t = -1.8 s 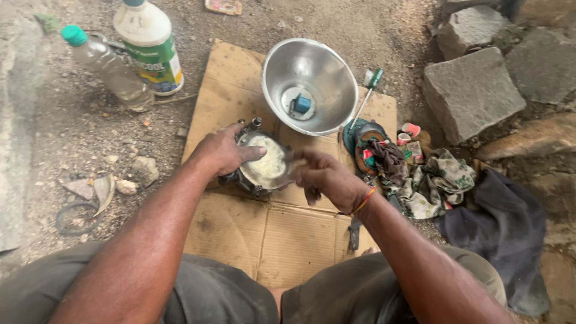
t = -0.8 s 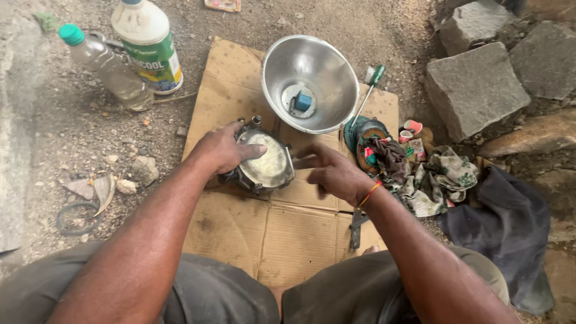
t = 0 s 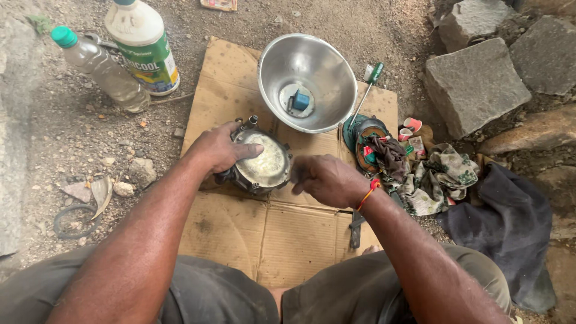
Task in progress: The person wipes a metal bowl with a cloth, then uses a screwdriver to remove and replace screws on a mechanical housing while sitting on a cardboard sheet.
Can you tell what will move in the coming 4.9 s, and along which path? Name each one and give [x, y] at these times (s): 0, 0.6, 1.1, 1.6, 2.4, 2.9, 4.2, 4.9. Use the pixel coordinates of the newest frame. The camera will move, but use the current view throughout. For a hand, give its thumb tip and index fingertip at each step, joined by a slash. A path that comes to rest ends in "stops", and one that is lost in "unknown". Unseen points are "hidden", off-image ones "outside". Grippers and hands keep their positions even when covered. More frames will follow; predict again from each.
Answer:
L-shaped Allen key: [293, 175] [293, 175] [292, 172] [310, 161] hidden hidden hidden hidden
right hand: [305, 182]/[293, 173] [308, 179]/[291, 165] [304, 182]/[294, 175] [302, 168]/[303, 166] [282, 183]/[291, 182] [283, 185]/[285, 175] [288, 173]/[286, 169] [255, 188]/[270, 185]

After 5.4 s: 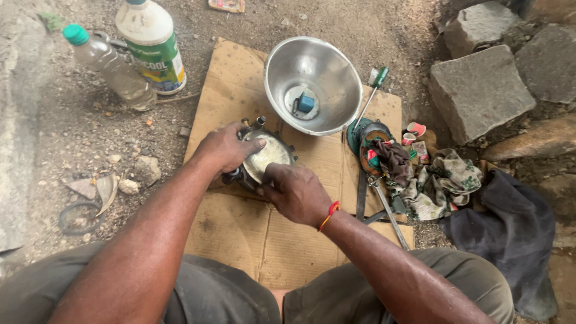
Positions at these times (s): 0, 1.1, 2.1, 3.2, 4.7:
round metal housing: [264, 158] [264, 158] [253, 178] [245, 176] [245, 179]
L-shaped Allen key: hidden hidden [311, 191] [291, 190] [282, 189]
left hand: [264, 144]/[243, 131] [265, 145]/[244, 131] [254, 173]/[256, 141] [258, 172]/[234, 136] [262, 174]/[241, 136]
right hand: [259, 188]/[267, 183] [259, 189]/[267, 184] [317, 173]/[324, 171] [287, 183]/[289, 181] [288, 211]/[290, 204]

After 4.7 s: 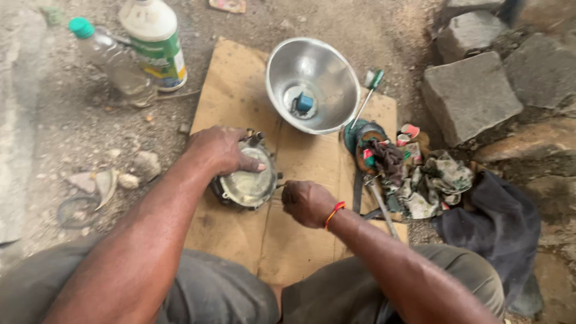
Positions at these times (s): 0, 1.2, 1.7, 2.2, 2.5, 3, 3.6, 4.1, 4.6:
L-shaped Allen key: [281, 186] [285, 180] [287, 179] [281, 180] [279, 182] [288, 179] [287, 180] [285, 183] [294, 168]
left hand: [262, 171]/[242, 134] [263, 162]/[241, 134] [255, 141]/[238, 133] stops
right hand: [287, 208]/[288, 202] [297, 212]/[286, 206] [308, 194]/[297, 183] [305, 193]/[291, 178] [295, 197]/[280, 188] [310, 186]/[295, 169] [307, 185]/[294, 177] [302, 192]/[293, 192] [293, 169]/[293, 166]

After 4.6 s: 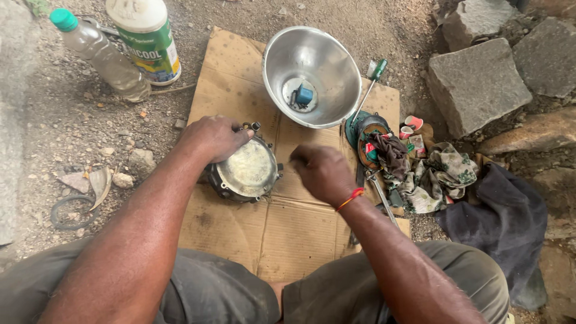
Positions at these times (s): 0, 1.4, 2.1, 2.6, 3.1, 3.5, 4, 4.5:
L-shaped Allen key: [293, 163] hidden hidden [308, 190] [302, 184] [296, 185] [299, 171] [283, 167]
left hand: [250, 136]/[236, 134] [248, 132]/[234, 134] [247, 133]/[234, 133] [250, 143]/[246, 130] [254, 149]/[212, 119] [243, 164]/[240, 135] [253, 142]/[218, 123] [251, 136]/[216, 127]
right hand: [292, 164]/[292, 161] [283, 177]/[280, 175] [278, 177]/[283, 174] [315, 114]/[319, 112] [302, 181]/[308, 179] [297, 186]/[302, 184] [298, 163]/[301, 158] [288, 167]/[294, 170]

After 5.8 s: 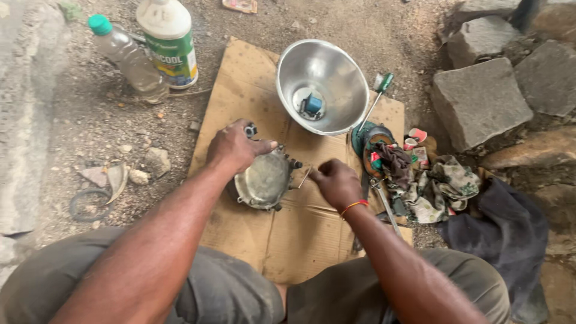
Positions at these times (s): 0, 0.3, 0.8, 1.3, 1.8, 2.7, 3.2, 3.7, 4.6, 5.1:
L-shaped Allen key: [304, 178] [296, 183] [293, 186] [299, 167] [291, 185] [300, 177] [296, 175] [300, 163] [300, 179] [301, 160]
left hand: [272, 147]/[242, 123] [273, 148]/[245, 123] [273, 147]/[243, 124] [271, 141]/[241, 123] [272, 141]/[244, 125] [271, 136]/[241, 124] stops
right hand: [308, 172]/[315, 169] [294, 178]/[296, 167] [305, 200]/[288, 199] [307, 185]/[299, 160] [303, 207]/[287, 193] [319, 197]/[309, 183] [299, 197]/[286, 178] [308, 186]/[299, 161] [317, 201]/[308, 193] [294, 194]/[286, 184]

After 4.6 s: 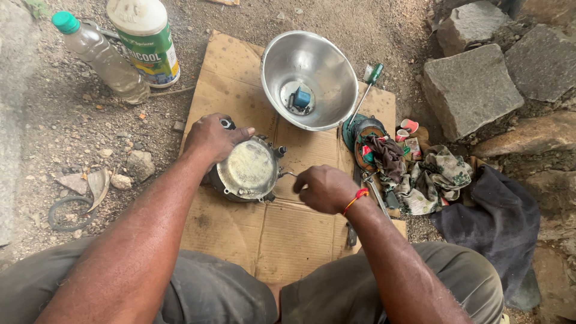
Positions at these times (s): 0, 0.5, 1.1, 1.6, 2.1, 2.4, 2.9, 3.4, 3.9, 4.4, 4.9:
L-shaped Allen key: [289, 175] [288, 156] [283, 175] [283, 161] [293, 165] [280, 160] [289, 173] [291, 169] [288, 153] [289, 154] [294, 158]
right hand: [307, 196]/[298, 189] [283, 191]/[274, 180] [289, 194]/[278, 189] [297, 179]/[287, 160] [306, 182]/[298, 165] [301, 194]/[289, 186] [303, 187]/[291, 179] [300, 174]/[299, 168] [282, 164]/[288, 170] [282, 168]/[288, 174] [297, 158]/[305, 166]

